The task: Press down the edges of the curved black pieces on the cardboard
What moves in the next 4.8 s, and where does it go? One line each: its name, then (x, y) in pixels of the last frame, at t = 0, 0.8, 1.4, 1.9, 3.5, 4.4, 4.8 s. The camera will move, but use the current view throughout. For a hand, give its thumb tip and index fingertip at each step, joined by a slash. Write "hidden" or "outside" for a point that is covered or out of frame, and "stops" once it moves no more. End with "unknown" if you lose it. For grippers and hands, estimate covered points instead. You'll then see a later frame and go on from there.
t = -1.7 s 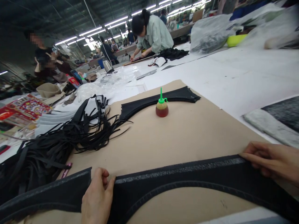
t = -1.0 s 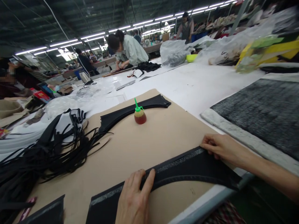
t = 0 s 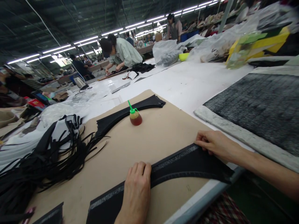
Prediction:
curved black fabric piece with taped edge: (158, 172) (160, 170) (164, 168) (164, 168) (153, 175) (149, 177) (147, 180)
left hand: (146, 171)/(150, 167) (145, 176)/(156, 160) (159, 172)/(171, 157) (163, 172)/(172, 157) (139, 188)/(142, 170) (89, 199)/(95, 191) (90, 201)/(95, 198)
right hand: (195, 141)/(199, 145) (195, 142)/(198, 145) (198, 142)/(199, 145) (198, 140)/(201, 138) (164, 166)/(150, 169) (142, 173)/(138, 169) (112, 188)/(113, 188)

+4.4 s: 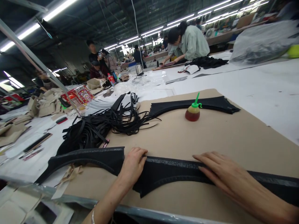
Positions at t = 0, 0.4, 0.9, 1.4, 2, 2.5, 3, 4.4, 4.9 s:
curved black fabric piece with taped edge: (208, 173) (202, 175) (203, 175) (202, 174) (202, 174) (203, 175) (201, 173) (205, 173) (209, 174)
left hand: (144, 156)/(148, 153) (144, 158)/(148, 158) (143, 154)/(149, 153) (145, 156)/(149, 159) (146, 164)/(151, 160) (141, 162)/(152, 157) (150, 169)/(161, 161) (162, 168)/(178, 161) (179, 168)/(193, 165)
right hand: (201, 165)/(194, 159) (163, 160)/(163, 160) (165, 158)/(161, 158) (165, 158)/(161, 162) (164, 165)/(164, 167) (163, 165)/(164, 167) (171, 167)/(172, 168) (204, 171)/(204, 174) (214, 174)/(213, 175)

